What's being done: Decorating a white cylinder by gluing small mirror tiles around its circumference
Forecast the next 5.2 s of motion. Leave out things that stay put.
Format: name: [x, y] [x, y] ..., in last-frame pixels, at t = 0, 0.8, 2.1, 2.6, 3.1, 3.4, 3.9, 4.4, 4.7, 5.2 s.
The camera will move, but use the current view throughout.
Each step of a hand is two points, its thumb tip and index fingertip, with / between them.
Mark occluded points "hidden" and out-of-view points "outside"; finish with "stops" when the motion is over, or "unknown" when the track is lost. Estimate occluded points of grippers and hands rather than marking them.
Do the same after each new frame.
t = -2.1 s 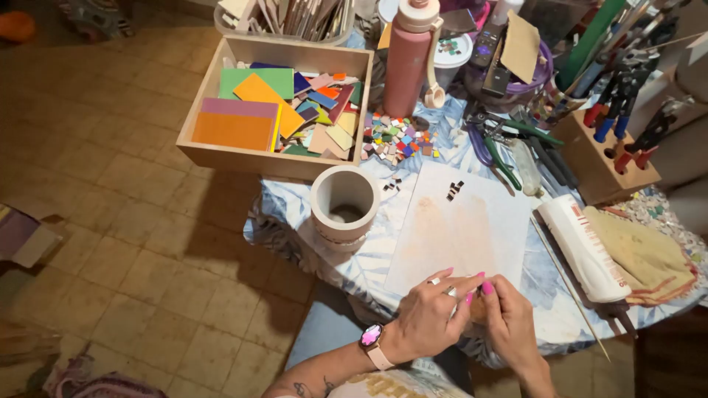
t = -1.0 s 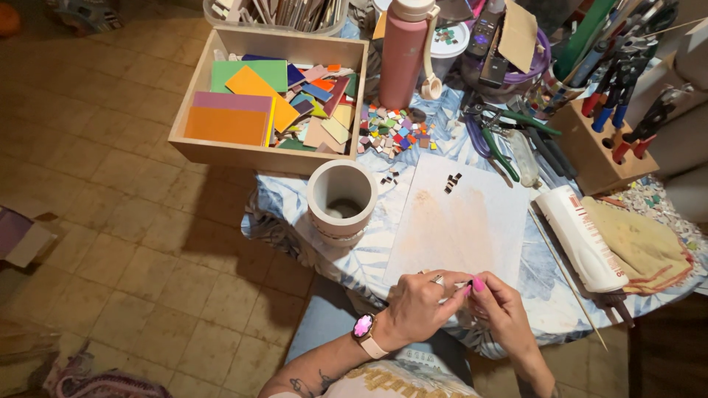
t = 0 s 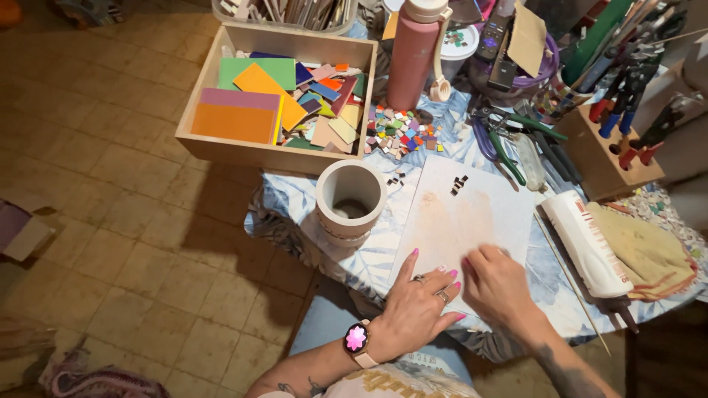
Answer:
left hand: [457, 316]/[454, 287] [459, 325]/[458, 288] [467, 302]/[483, 280] [466, 305]/[475, 289] [465, 305]/[473, 291] [466, 313]/[463, 278] [463, 323]/[456, 283] [464, 329]/[461, 286] stops
right hand: [466, 264]/[470, 267] [445, 228]/[451, 232] [481, 288]/[471, 302] [486, 287]/[474, 307] [477, 293]/[467, 305] [492, 293]/[491, 292] [442, 221]/[447, 222] [473, 263]/[479, 267] [460, 250]/[466, 255] [443, 232]/[447, 231]

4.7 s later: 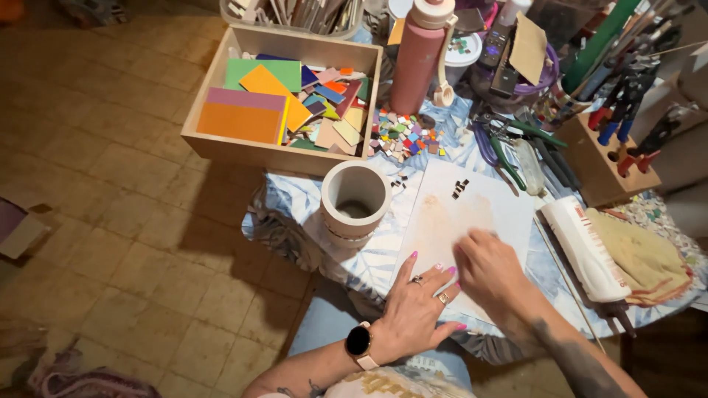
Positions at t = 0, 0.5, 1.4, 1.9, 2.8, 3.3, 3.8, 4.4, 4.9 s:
left hand: [461, 325]/[455, 284] [461, 328]/[458, 287] [463, 324]/[455, 280] [450, 273]/[463, 249] [455, 307]/[457, 283] [455, 319]/[453, 292] [455, 325]/[454, 294] [461, 300]/[465, 270] [452, 279]/[465, 262]
right hand: [457, 249]/[462, 254] [440, 232]/[445, 231] [493, 293]/[497, 293] [462, 258]/[450, 271] [485, 302]/[492, 302] [429, 228]/[439, 231] [440, 243]/[447, 244] [480, 287]/[477, 301] [466, 270]/[455, 286]

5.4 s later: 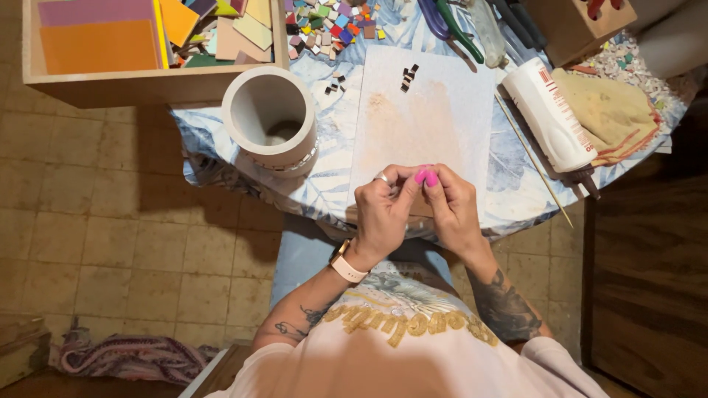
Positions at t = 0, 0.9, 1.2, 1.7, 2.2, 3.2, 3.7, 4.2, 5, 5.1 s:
white cylinder pot with mirror tile band: [271, 122] [271, 122] [271, 122] [271, 122] [271, 122] [271, 122] [307, 136] [381, 175] [379, 187] [380, 188]
white glue bottle with brown nozzle: [550, 121] [550, 121] [550, 121] [550, 121] [550, 121] [550, 121] [550, 121] [550, 121] [606, 114] [592, 140]
small square mirror tile: [421, 172] [418, 174] [420, 165] [340, 92] hidden hidden hidden hidden hidden hidden
left hand: [421, 173]/[427, 176] [411, 169]/[423, 172] [407, 174]/[406, 150] [397, 194]/[402, 180] [412, 233]/[421, 238] [340, 278]/[349, 255] [346, 216]/[261, 165] [392, 230]/[390, 186] [382, 232]/[399, 200] [384, 232]/[399, 205]
right hand: [426, 174]/[414, 191] [433, 170]/[414, 186] [423, 159]/[418, 173] [343, 87]/[353, 79] [394, 200]/[367, 175] [298, 164]/[284, 126] [318, 92]/[320, 101] [424, 82]/[409, 31] [647, 118]/[638, 70] [647, 159]/[660, 90]

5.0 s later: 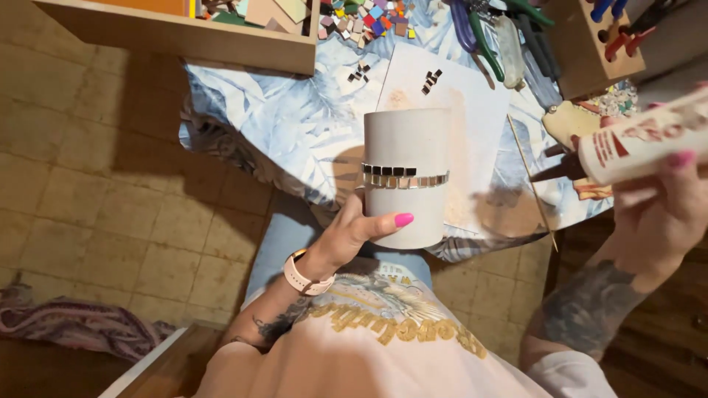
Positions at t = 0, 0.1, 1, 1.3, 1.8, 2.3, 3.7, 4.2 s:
white cylinder pot with mirror tile band: [406, 177] [405, 178] [405, 187] stops
white glue bottle with brown nozzle: [647, 140] [640, 163] [587, 212] [588, 216] [587, 218] [583, 220] [574, 228] [587, 226]
left hand: [398, 223]/[414, 193] [399, 224]/[413, 198] [404, 232]/[396, 236] [406, 233]/[382, 246] [405, 231]/[389, 243] [403, 232]/[395, 239] [404, 233]/[405, 230] [400, 236]/[415, 214]
right hand: [674, 152]/[665, 105] [673, 190]/[691, 127] [555, 222]/[666, 235] [546, 218]/[659, 235] [546, 221]/[660, 243] [543, 223]/[655, 250] [531, 250]/[614, 261] [549, 234]/[652, 254]

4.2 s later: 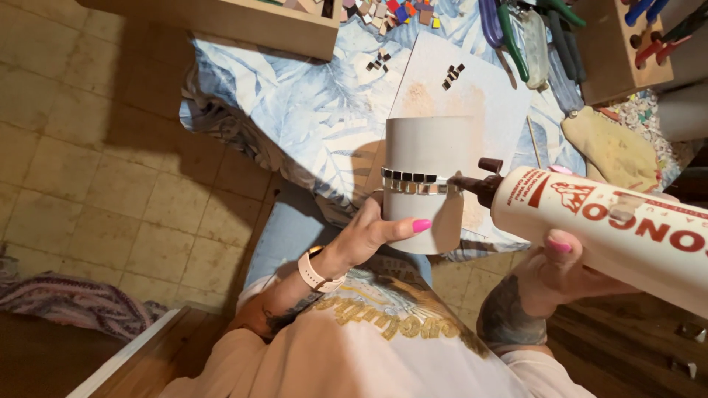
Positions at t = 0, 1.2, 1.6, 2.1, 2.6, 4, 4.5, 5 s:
white cylinder pot with mirror tile band: [427, 185] [427, 182] [427, 182] [389, 170] [359, 166] [361, 149] [363, 152] [365, 152]
white glue bottle with brown nozzle: [607, 230] [617, 225] [627, 213] [591, 131] [576, 161] stops
small square mirror tile: hidden hidden hidden hidden hidden [390, 137] [374, 139] [374, 139]
left hand: [417, 230]/[431, 208] [414, 228]/[431, 195] [413, 228]/[430, 195] [386, 221]/[396, 178] [391, 209]/[364, 174] [366, 192]/[366, 176] stops
right hand: [570, 236]/[664, 260] [578, 237]/[673, 260] [609, 230]/[615, 204] [571, 162]/[617, 132] [466, 110]/[466, 93] [391, 141]/[394, 130] [380, 141]/[378, 131] [380, 145]/[385, 131]

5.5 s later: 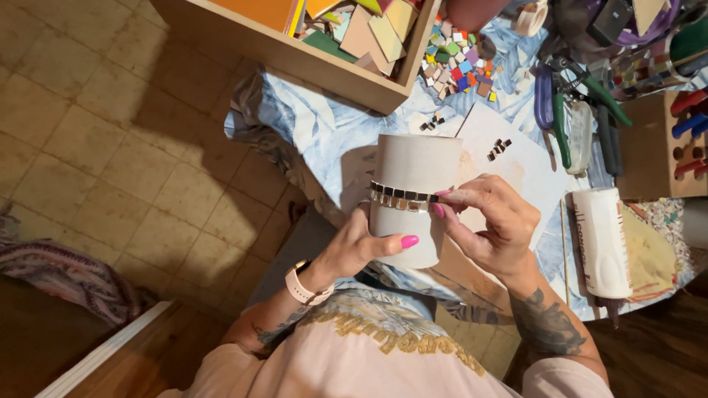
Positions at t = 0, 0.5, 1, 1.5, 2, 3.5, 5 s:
small square mirror tile: [434, 199] [433, 199] [434, 199] [436, 201] [435, 200] [437, 203] [405, 202]
left hand: [421, 248]/[407, 216] [426, 251]/[410, 217] [428, 252]/[408, 216] [425, 251]/[411, 218] [426, 251]/[409, 216] [424, 255]/[416, 217] [387, 244]/[399, 216]
right hand: [438, 202]/[446, 198] [439, 202]/[446, 198] [440, 204]/[447, 199] [443, 204]/[449, 200] [447, 212]/[446, 212] [469, 211]/[477, 198] [470, 143]/[473, 130]

